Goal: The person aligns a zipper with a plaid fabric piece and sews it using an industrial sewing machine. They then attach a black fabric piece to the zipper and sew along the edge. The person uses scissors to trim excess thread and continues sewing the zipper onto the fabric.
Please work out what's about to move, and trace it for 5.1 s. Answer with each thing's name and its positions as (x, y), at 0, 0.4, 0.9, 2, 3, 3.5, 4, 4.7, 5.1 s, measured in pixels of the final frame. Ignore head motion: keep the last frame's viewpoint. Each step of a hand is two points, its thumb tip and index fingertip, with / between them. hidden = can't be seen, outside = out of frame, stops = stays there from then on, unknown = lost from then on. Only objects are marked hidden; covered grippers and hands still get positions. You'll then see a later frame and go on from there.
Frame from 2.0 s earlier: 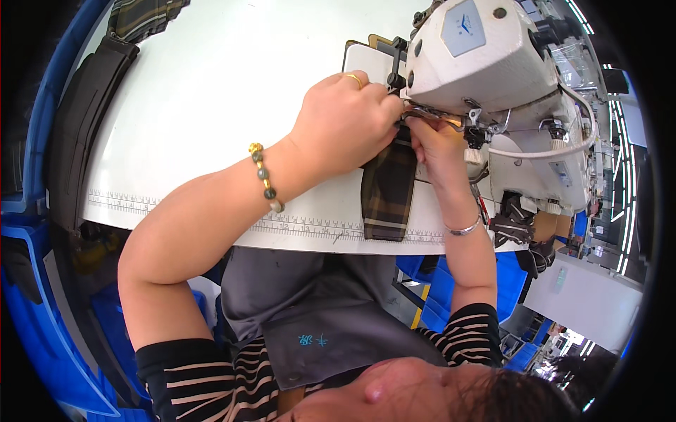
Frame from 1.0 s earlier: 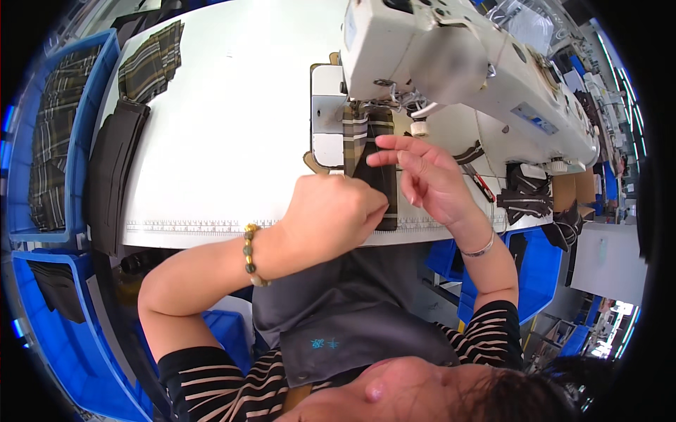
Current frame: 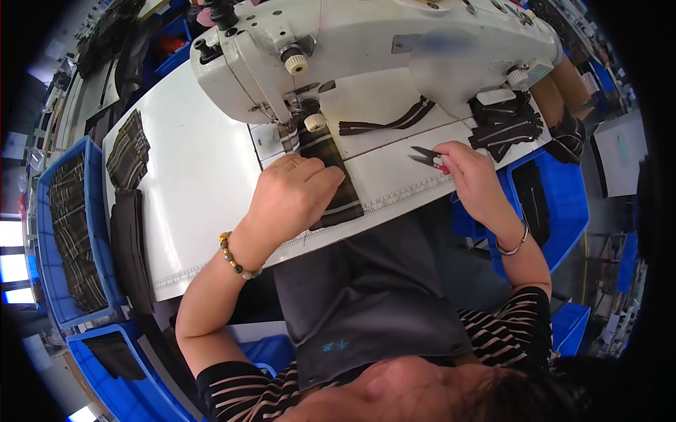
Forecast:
red-handled thread snips: (436, 161) (372, 175) (430, 142) stops
left hand: (333, 182)/(335, 177) (333, 179)/(334, 176) (290, 130)/(286, 133) (294, 126)/(296, 129) stops
right hand: (438, 165)/(435, 153) (366, 180)/(377, 171) (353, 142)/(351, 131) (317, 124)/(315, 122) (314, 124)/(316, 124) (314, 123)/(312, 122) stops

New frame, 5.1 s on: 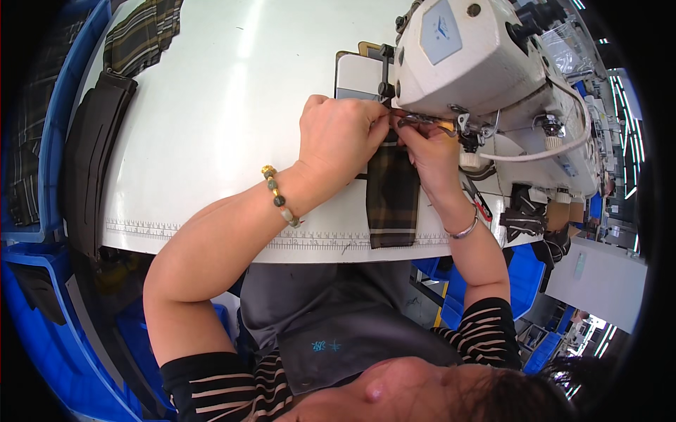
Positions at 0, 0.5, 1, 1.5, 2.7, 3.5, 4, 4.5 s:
plaid fabric piece: (392, 189) (392, 189) (392, 189) (392, 189) (377, 224) (372, 221) (378, 222) (390, 229)
left hand: (382, 117)/(379, 118) (384, 117)/(379, 118) (382, 117)/(378, 115) (380, 119)/(376, 115) (397, 164)/(440, 130) (395, 172)/(411, 135) (348, 165)/(378, 132) (361, 171)/(391, 150)
right hand: (397, 123)/(388, 120) (397, 121)/(388, 116) (394, 123)/(389, 120) (393, 124)/(388, 123) (387, 208)/(389, 202) (383, 204)/(387, 196) (383, 222)/(385, 211) (607, 170)/(606, 170)

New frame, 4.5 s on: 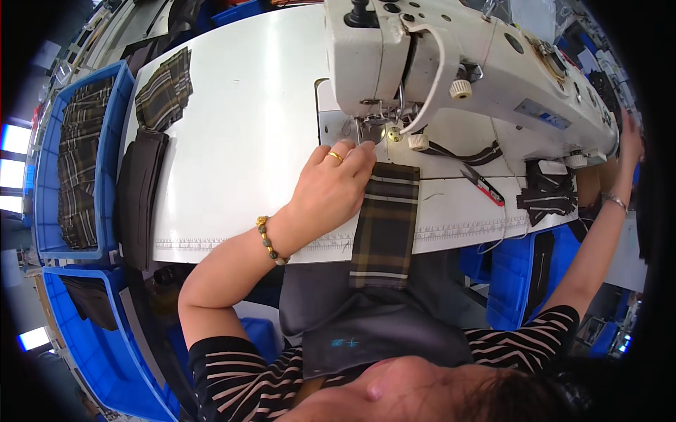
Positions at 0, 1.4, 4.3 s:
left hand: (352, 180)/(372, 154) (353, 183)/(355, 179) (349, 179)/(337, 139)
right hand: (620, 107)/(621, 108) (518, 189)/(522, 180) unknown

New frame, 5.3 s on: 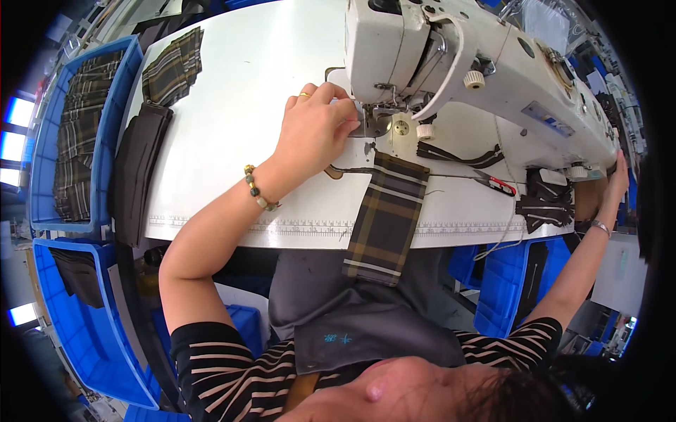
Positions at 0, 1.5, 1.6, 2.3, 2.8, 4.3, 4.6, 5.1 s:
plaid fabric piece: (387, 219) (387, 219) (387, 219) (387, 219) (387, 219) (385, 210) (382, 195) (388, 194)
dark zipper: (463, 160) (463, 160) (463, 160) (463, 160) (463, 160) (463, 160) (456, 159) (418, 192)
left hand: (352, 123)/(348, 120) (336, 123)/(337, 124) (334, 122)/(335, 123) (334, 94)/(334, 106) (337, 100)/(334, 112) (360, 171)/(373, 151) (363, 181)/(365, 148) (359, 176)/(370, 148)
right hand: (621, 150)/(618, 148) (608, 166)/(605, 160) (609, 164)/(606, 159) (624, 148)/(626, 151) (423, 192)/(426, 176) (388, 178)/(381, 164) (470, 174)/(470, 164) (448, 184)/(451, 178)

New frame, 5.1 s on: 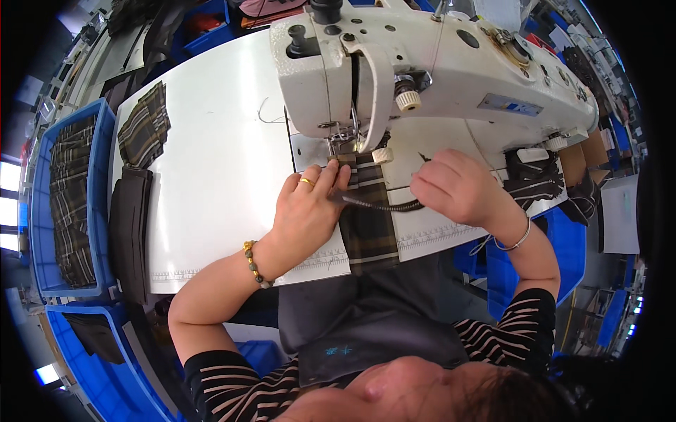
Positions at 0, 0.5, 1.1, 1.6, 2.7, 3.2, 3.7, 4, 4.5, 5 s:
plaid fabric piece: (368, 214) (372, 211) (371, 217) (371, 220) (371, 221) (371, 218) (371, 207) (371, 205) (373, 201) (373, 193)
dark zipper: (396, 207) (398, 273) (371, 213) (369, 213) (365, 214) (364, 212) (364, 202) (364, 200) (362, 195) (352, 197)
left hand: (338, 202)/(343, 172) (346, 205)/(347, 170) (344, 214)/(336, 176) (341, 215)/(337, 174) (339, 216)/(337, 174) (338, 212)/(339, 172) (340, 199)/(338, 161) (340, 199)/(338, 162) (344, 205)/(337, 164) (358, 270)/(349, 243)
right hand: (423, 193)/(424, 188) (414, 276)/(410, 273) (364, 195)/(352, 179) (360, 192)/(351, 176) (365, 191)/(349, 173) (366, 189)/(350, 172) (364, 178)/(351, 160) (365, 178)/(349, 160) (365, 181)/(362, 169) (375, 241)/(366, 228)

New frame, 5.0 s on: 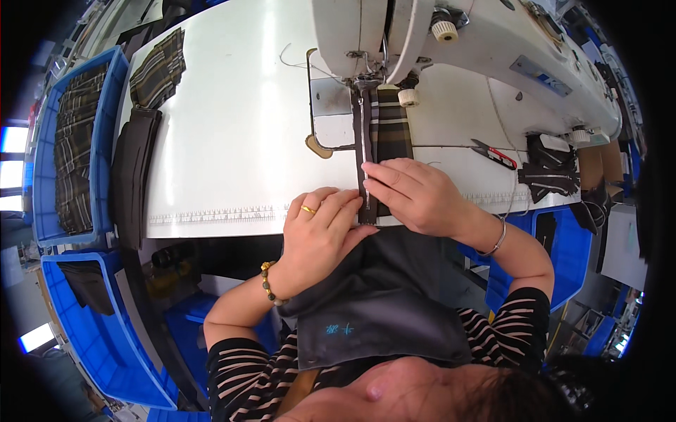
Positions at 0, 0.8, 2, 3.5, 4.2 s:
dark zipper: (367, 151) (353, 144) (358, 146) (362, 151) (364, 150)
left hand: (364, 229)/(359, 197) (329, 199)/(328, 193) (352, 228)/(373, 211) (352, 218)/(364, 203) (360, 222)/(373, 206)
right hand: (387, 199)/(379, 183) (383, 214)/(379, 207) (389, 229)/(384, 212) (373, 235)/(373, 221) (369, 160)/(369, 128)

